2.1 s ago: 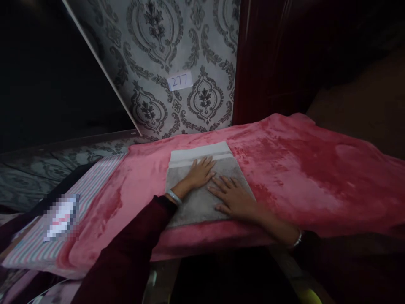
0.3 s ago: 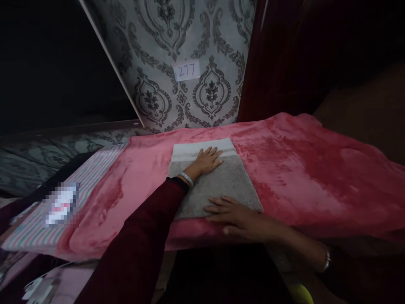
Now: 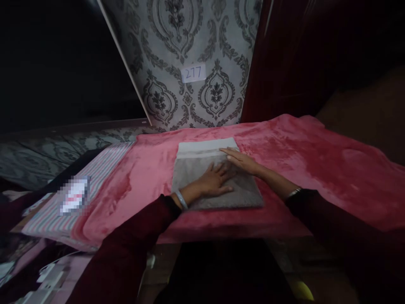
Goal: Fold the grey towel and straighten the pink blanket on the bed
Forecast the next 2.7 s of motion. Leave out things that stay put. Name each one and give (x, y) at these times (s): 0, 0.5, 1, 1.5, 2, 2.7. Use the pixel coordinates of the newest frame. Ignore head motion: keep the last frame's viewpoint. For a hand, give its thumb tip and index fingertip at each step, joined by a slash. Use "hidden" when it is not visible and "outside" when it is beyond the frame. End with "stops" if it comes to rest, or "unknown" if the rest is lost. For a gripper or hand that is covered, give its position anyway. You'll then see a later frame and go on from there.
grey towel with white stripes: (213, 172) (213, 172) (213, 172) (215, 174) (213, 176) (223, 187)
left hand: (234, 191)/(236, 173) (226, 201)/(235, 188) (194, 177)/(191, 164) (180, 194)/(179, 183) (179, 199)/(178, 187) (171, 186)/(169, 175)
right hand: (226, 158)/(217, 152) (218, 164)/(214, 156) (206, 177)/(202, 166) (260, 189)/(258, 179) (234, 192)/(231, 186) (255, 204)/(255, 192)

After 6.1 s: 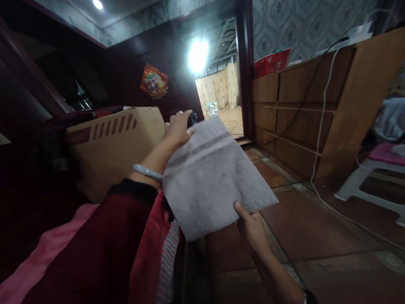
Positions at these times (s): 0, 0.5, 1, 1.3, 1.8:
grey towel with white stripes: (214, 177) (219, 188) (219, 189) (218, 187) (215, 188)
left hand: (192, 132)/(191, 116) (162, 191)/(159, 191) (171, 189)/(168, 197) (169, 182)/(167, 188) (168, 182)/(166, 185)
right hand: (235, 201)/(234, 194) (240, 202)/(241, 194) (248, 166)/(248, 158) (242, 163)/(242, 150) (244, 162)/(242, 155)

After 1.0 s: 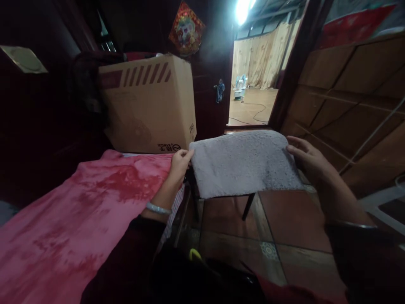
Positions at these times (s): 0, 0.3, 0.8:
left hand: (197, 150)/(191, 157) (193, 144)/(192, 149) (192, 144)/(189, 146)
right hand: (282, 147)/(282, 140) (277, 142)/(281, 129) (280, 141)/(279, 134)

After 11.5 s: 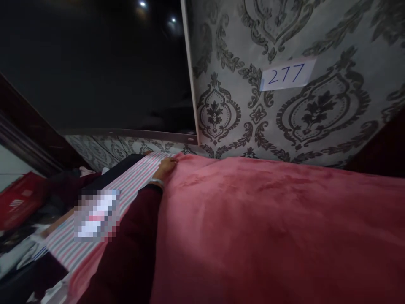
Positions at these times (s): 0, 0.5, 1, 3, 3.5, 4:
pink fleece blanket: hidden hidden (307, 258) (297, 255) (285, 246) hidden

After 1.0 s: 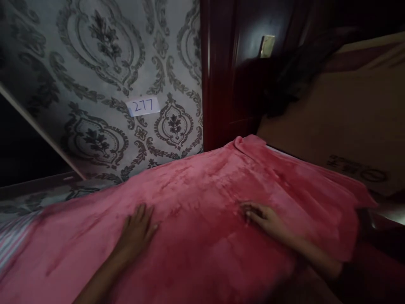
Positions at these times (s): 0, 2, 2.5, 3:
left hand: (153, 224)/(151, 209) (283, 281)/(294, 286) (234, 214)/(233, 203) (207, 197)/(201, 188)
right hand: (244, 211)/(237, 208) (380, 168)/(379, 166) (316, 167)/(313, 165) unknown

